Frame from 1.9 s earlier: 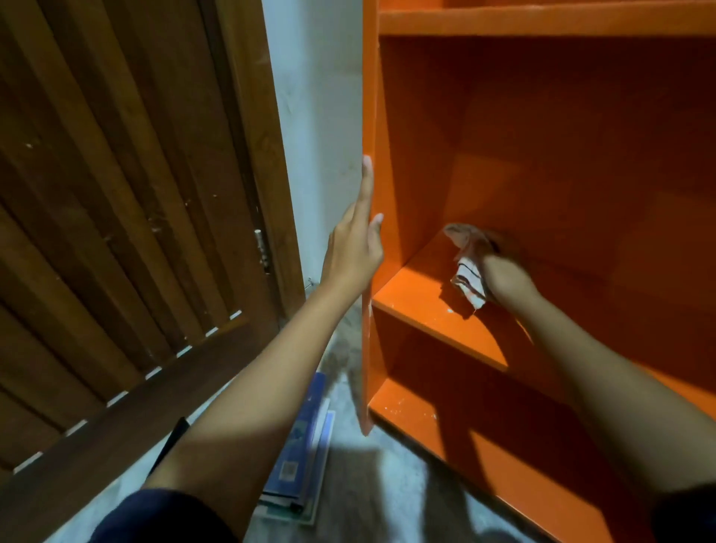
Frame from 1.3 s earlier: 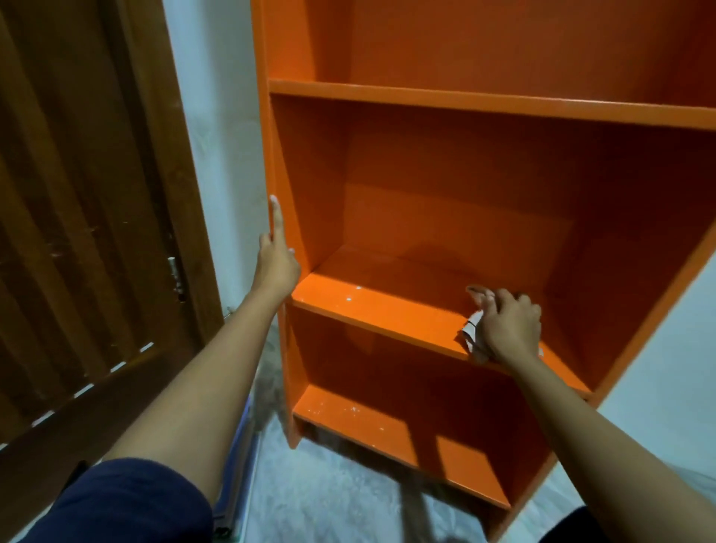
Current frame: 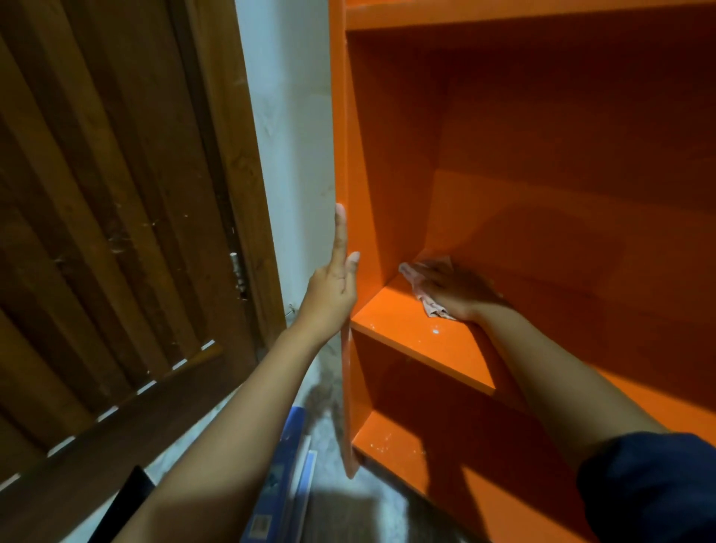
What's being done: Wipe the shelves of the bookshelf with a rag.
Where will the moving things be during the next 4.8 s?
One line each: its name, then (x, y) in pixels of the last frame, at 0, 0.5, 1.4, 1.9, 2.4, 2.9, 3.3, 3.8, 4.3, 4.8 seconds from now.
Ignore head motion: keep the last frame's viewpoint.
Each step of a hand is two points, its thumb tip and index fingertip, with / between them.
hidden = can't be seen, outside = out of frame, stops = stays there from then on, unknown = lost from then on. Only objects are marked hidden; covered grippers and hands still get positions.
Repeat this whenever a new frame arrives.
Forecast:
white checked rag: (427, 291) (414, 350) (435, 310) (421, 299) (418, 287) (416, 274) (411, 272) (379, 309) (399, 334) (452, 333)
left hand: (359, 251)/(336, 209) (360, 257)/(336, 202) (359, 241)/(337, 197) (358, 242)/(337, 196) (354, 244)/(339, 200) (355, 243)/(335, 199) stops
right hand: (416, 279)/(406, 263) (395, 329)/(392, 326) (432, 290)/(419, 290) (439, 290)/(450, 300) (436, 303)/(432, 265) (419, 272)/(432, 255) (414, 268)/(408, 254) (385, 306)/(378, 282) (413, 338)/(415, 332) (469, 331)/(488, 317)

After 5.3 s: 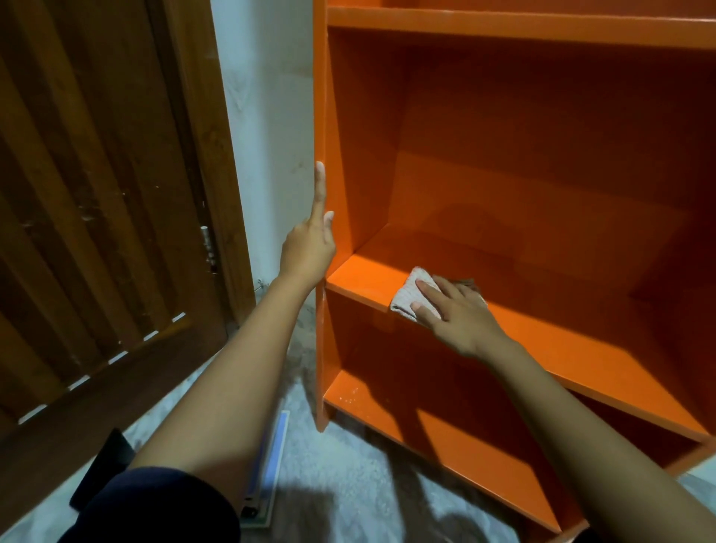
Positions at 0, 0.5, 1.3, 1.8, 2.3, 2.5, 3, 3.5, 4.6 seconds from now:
white checked rag: (414, 294) (354, 272) (352, 339) (314, 314) (330, 329) (412, 287) (336, 292) (326, 285) (435, 422)
left hand: (332, 212)/(311, 168) (334, 212)/(314, 169) (333, 226)/(315, 180) (330, 231)/(312, 183) (331, 233)/(313, 182) (331, 233)/(312, 184) (329, 232)/(310, 182) (330, 233)/(310, 182) (326, 327)/(308, 302)
right hand: (416, 303)/(417, 278) (331, 285)/(342, 257) (362, 353)/(352, 331) (319, 302)/(330, 297) (335, 309)/(333, 297) (420, 288)/(422, 278) (340, 296)/(349, 263) (341, 296)/(337, 272) (435, 420)/(444, 422)

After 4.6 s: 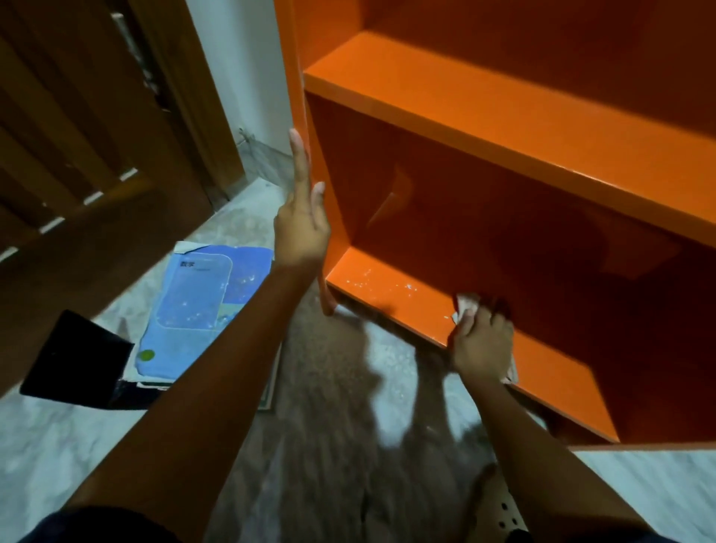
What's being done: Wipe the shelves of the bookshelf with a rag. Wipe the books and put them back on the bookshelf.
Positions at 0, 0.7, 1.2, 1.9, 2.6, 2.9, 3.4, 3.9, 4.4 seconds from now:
white checked rag: (470, 313) (333, 288) (396, 314) (263, 338) (252, 331) (266, 323) (114, 246) outside (65, 338)
blue math textbook: (207, 308) (207, 308) (207, 308) (207, 308) (187, 309) (201, 310) (92, 289) outside outside
left hand: (318, 178)/(280, 127) (318, 183)/(292, 136) (319, 184)/(283, 127) (187, 286)/(193, 276) (144, 289)/(145, 283) (170, 283)/(169, 274) (77, 257)/(60, 220) outside outside
right hand: (472, 312)/(480, 313) (336, 298)/(335, 278) (403, 301)/(397, 287) (268, 308)/(259, 317) (255, 288)/(247, 306) (266, 290)/(266, 300) (100, 198)/(98, 176) outside (37, 285)/(56, 235)

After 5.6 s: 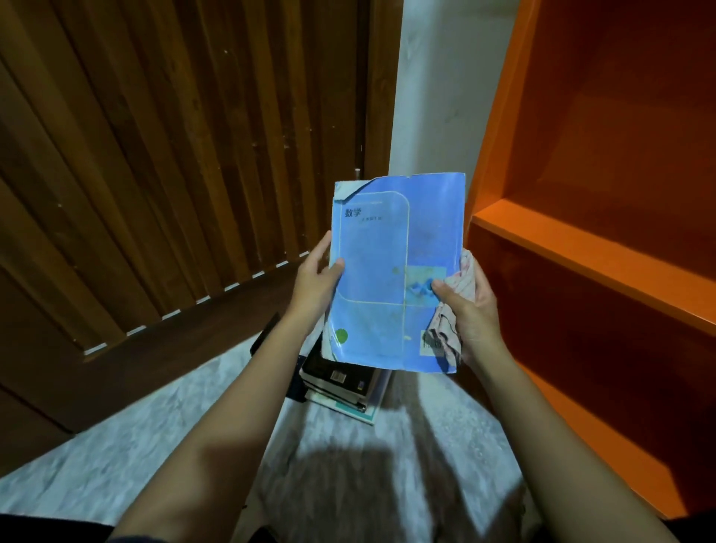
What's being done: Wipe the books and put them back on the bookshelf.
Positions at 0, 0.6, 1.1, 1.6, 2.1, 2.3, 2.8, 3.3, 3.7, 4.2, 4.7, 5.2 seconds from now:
white checked rag: (451, 313) (388, 300) (381, 257) (383, 276) (384, 304) (409, 300) (420, 311) (507, 239) (570, 190) (560, 169) (554, 178) (586, 168)
blue math textbook: (394, 272) (366, 233) (366, 302) (374, 284) (367, 268) (366, 281) (376, 268) (445, 169) (536, 131) (538, 123) (535, 125) (552, 109)
left hand: (345, 260)/(332, 230) (362, 221)/(326, 193) (340, 221)/(333, 188) (340, 206)/(333, 180) (324, 205)/(316, 184) (328, 206)/(320, 183) (339, 191)/(336, 164) (399, 64)/(389, 22) (503, 60)/(485, 5) (535, 76)/(511, 19) (532, 78)/(515, 21) (533, 69)/(522, 8)
right hand: (430, 285)/(443, 257) (380, 307)/(378, 260) (394, 228)/(397, 208) (393, 236)/(385, 218) (397, 275)/(390, 260) (416, 279)/(415, 267) (422, 281)/(427, 258) (495, 193)/(507, 158) (585, 140)/(601, 111) (574, 128)/(585, 103) (570, 135)/(585, 116) (608, 122)/(628, 100)

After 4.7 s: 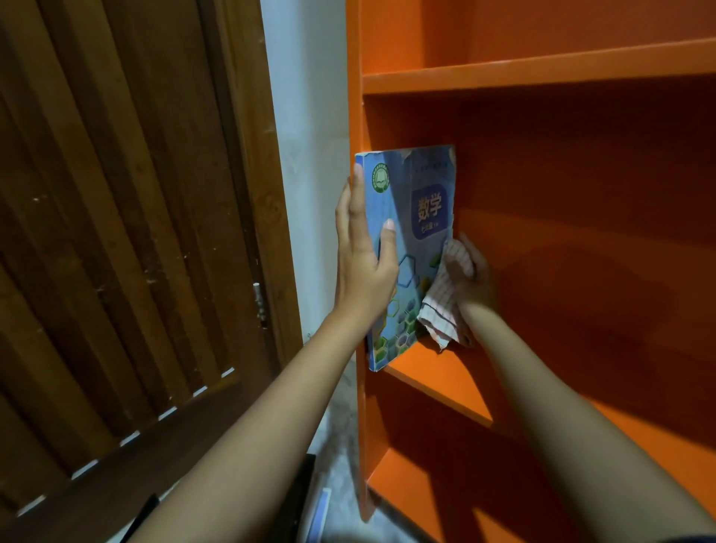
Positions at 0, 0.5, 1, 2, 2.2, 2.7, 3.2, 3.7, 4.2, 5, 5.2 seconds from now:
white checked rag: (445, 298) (470, 295) (369, 362) outside outside outside outside (267, 477) (185, 408) (221, 417) (247, 428)
black Cyber Law book: (295, 498) (295, 498) (295, 498) (274, 523) (273, 526) (263, 530) (262, 502) (229, 417) (241, 413) (248, 388) (233, 364)
left hand: (385, 219)/(350, 168) (379, 214)/(350, 158) (276, 306)/(273, 281) (231, 522)/(227, 506) (235, 515)/(226, 498) (220, 513)/(213, 497) (204, 510)/(204, 498) (121, 430)/(111, 387) (133, 407)/(115, 353) (138, 387)/(120, 337) (115, 378)/(84, 339)
right hand: (449, 255)/(460, 233) (477, 250)/(492, 224) (359, 304)/(361, 282) (286, 511)/(286, 510) (284, 512)/(291, 507) (278, 518)/(279, 519) (273, 504)/(269, 504) (259, 423)/(262, 404) (190, 342)/(190, 308) (231, 370)/(237, 341) (264, 387)/(272, 361)

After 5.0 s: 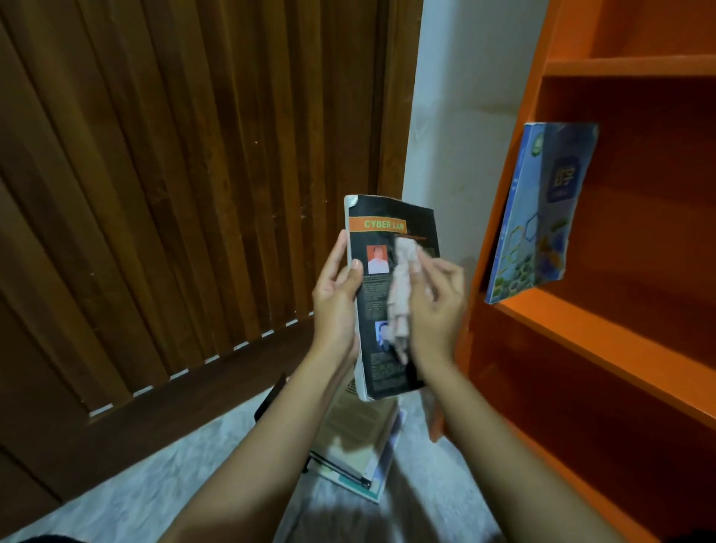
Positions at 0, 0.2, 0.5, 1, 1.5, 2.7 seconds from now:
white checked rag: (402, 297) (408, 313) (360, 363) (434, 309) (424, 326) (379, 285)
black Cyber Law book: (392, 297) (380, 280) (365, 258) (385, 269) (381, 287) (386, 337)
left hand: (363, 264)/(350, 233) (345, 258)/(334, 229) (323, 252)/(307, 227) (329, 247)/(319, 216) (342, 256)/(328, 220) (344, 248)/(334, 219)
right hand: (413, 267)/(418, 249) (425, 287)/(431, 271) (370, 336)/(365, 313) (428, 278)/(450, 247) (410, 299)/(431, 268) (392, 242)/(395, 233)

